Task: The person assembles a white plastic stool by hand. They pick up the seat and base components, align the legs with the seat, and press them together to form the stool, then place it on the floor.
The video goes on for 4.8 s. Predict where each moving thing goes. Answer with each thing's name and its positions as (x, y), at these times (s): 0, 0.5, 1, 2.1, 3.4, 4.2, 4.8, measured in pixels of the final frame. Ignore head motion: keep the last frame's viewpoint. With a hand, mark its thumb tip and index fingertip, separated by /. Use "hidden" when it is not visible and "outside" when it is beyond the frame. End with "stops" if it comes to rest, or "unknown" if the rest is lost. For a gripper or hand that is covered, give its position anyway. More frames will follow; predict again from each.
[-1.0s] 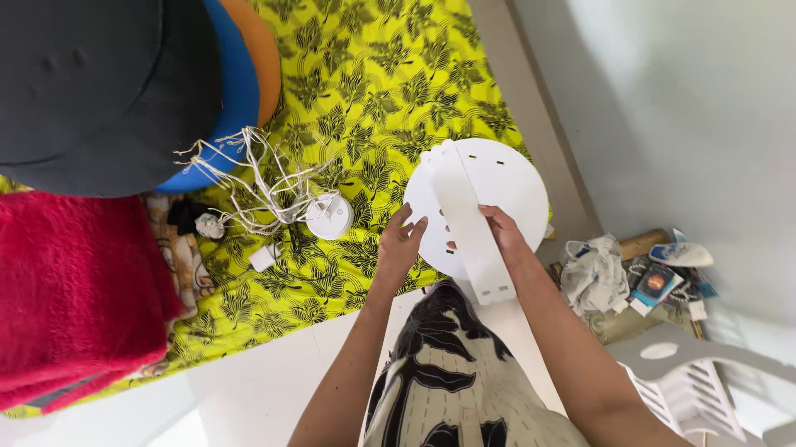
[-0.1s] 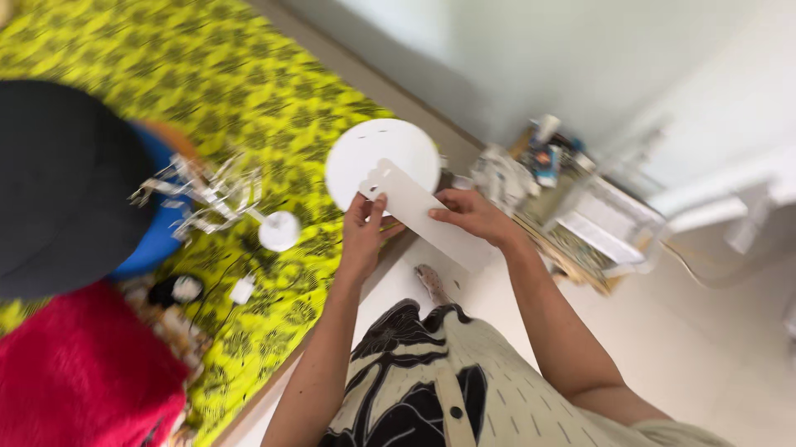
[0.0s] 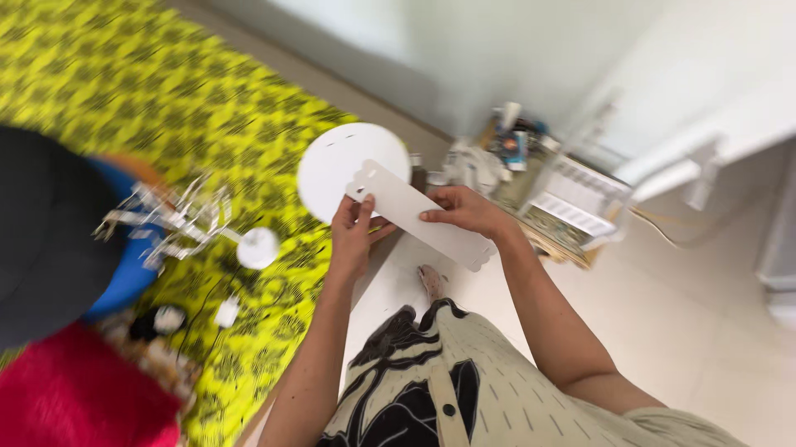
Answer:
long white slotted plastic panel: (420, 215) (541, 204) (632, 192) (713, 177) (672, 202) (698, 218) (656, 163)
white plastic stool frame with legs and shelf: (582, 199) (582, 199) (582, 199) (546, 188) (541, 200) (548, 202) (551, 208)
left hand: (369, 199)/(374, 191) (493, 175)/(496, 171) (590, 166)/(581, 157) (567, 139)/(547, 115) (547, 149)/(559, 132) (610, 180)/(606, 139) (611, 256)/(623, 246)
right hand: (423, 218)/(420, 210) (550, 218)/(544, 211) (636, 196)/(627, 196) (735, 158)/(739, 145) (684, 187)/(683, 184) (702, 204)/(699, 192) (658, 147)/(665, 109)

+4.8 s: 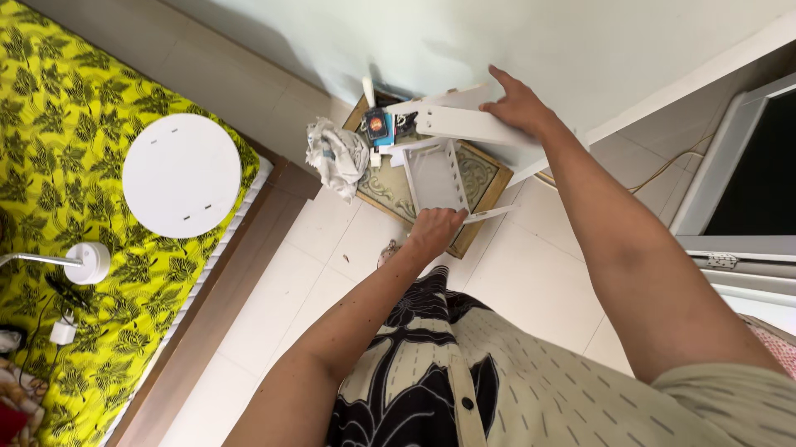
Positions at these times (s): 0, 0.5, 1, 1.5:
long white slotted plastic panel: (485, 127) (507, 126) (527, 127) (529, 166)
white plastic stool frame with legs and shelf: (435, 171) (440, 188) (434, 182) (424, 171)
left hand: (447, 225)/(459, 214) (459, 249)/(469, 236) (422, 229)/(432, 221) (379, 166)/(378, 168)
right hand: (482, 109)/(493, 65) (481, 114)/(481, 101) (495, 125)/(499, 115) (503, 150)/(512, 144)

